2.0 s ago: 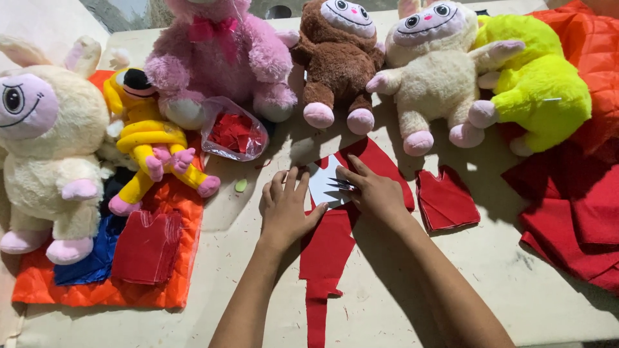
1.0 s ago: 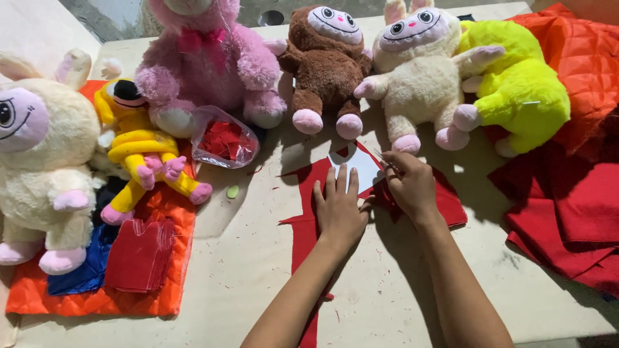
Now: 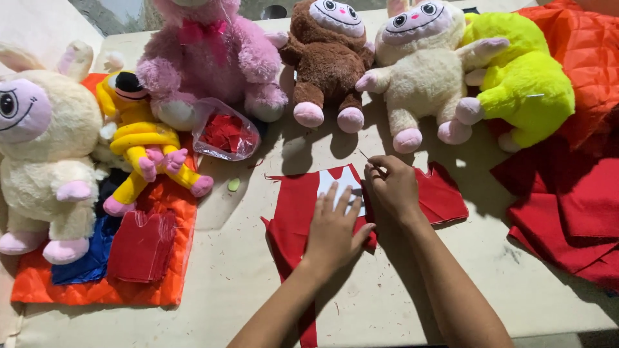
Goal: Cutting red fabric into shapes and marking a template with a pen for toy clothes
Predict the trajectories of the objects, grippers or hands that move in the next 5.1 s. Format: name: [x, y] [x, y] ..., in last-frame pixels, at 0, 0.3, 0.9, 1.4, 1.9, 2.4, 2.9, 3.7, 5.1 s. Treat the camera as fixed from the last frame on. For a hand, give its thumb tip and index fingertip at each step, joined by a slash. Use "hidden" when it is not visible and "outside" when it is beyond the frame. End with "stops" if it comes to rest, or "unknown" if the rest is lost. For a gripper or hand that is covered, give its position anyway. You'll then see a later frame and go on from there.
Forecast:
red fabric scrap: [298, 210] [301, 203] [298, 200] [311, 221] [287, 198] stops
thread snips: [374, 165] [391, 154] [375, 148] stops
left hand: [376, 227]/[359, 200] [380, 227]/[363, 199] [380, 227]/[366, 199] [312, 191]/[322, 178] [325, 215]/[330, 200] [339, 211]/[329, 202] [331, 205]/[328, 199] [337, 208]/[329, 201] [338, 204]/[332, 199]
right hand: [369, 166]/[369, 160] [376, 158]/[375, 157] [378, 161]/[382, 139] [357, 195]/[345, 184] [356, 195]/[345, 183] [367, 178]/[359, 167] [363, 186]/[352, 177] [364, 187]/[353, 179] [361, 188]/[354, 182]

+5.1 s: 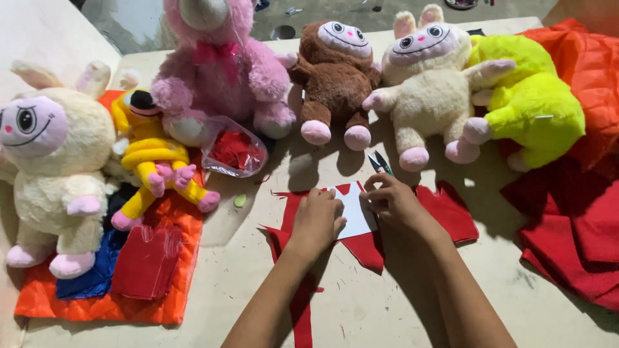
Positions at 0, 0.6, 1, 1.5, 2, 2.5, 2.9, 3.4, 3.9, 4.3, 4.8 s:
left hand: [344, 222]/[338, 217] [363, 228]/[351, 208] [364, 228]/[352, 209] [365, 226]/[352, 208] [365, 227]/[358, 211] [356, 226]/[351, 218] [359, 226]/[357, 211] [360, 222]/[353, 215] [355, 224]/[352, 216] [357, 222]/[351, 213] [356, 202]/[350, 221]
right hand: [368, 206]/[362, 200] [371, 206]/[362, 199] [373, 198]/[366, 189] [372, 199]/[366, 189] [372, 193]/[366, 186] [375, 188]/[366, 182] stops

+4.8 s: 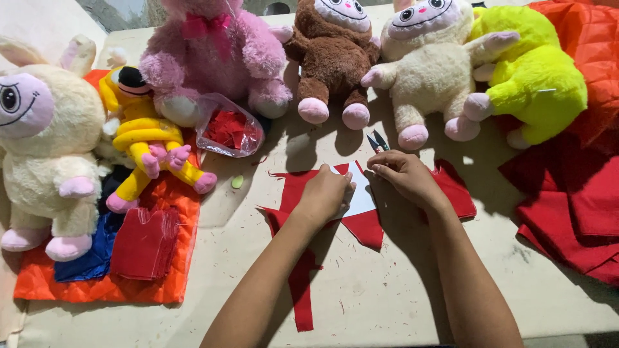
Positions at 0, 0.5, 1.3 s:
left hand: [355, 183]/[349, 202] [357, 211]/[350, 189] [357, 215]/[348, 200]
right hand: [374, 167]/[366, 162] [369, 171]/[364, 165] [259, 189]/[257, 184]

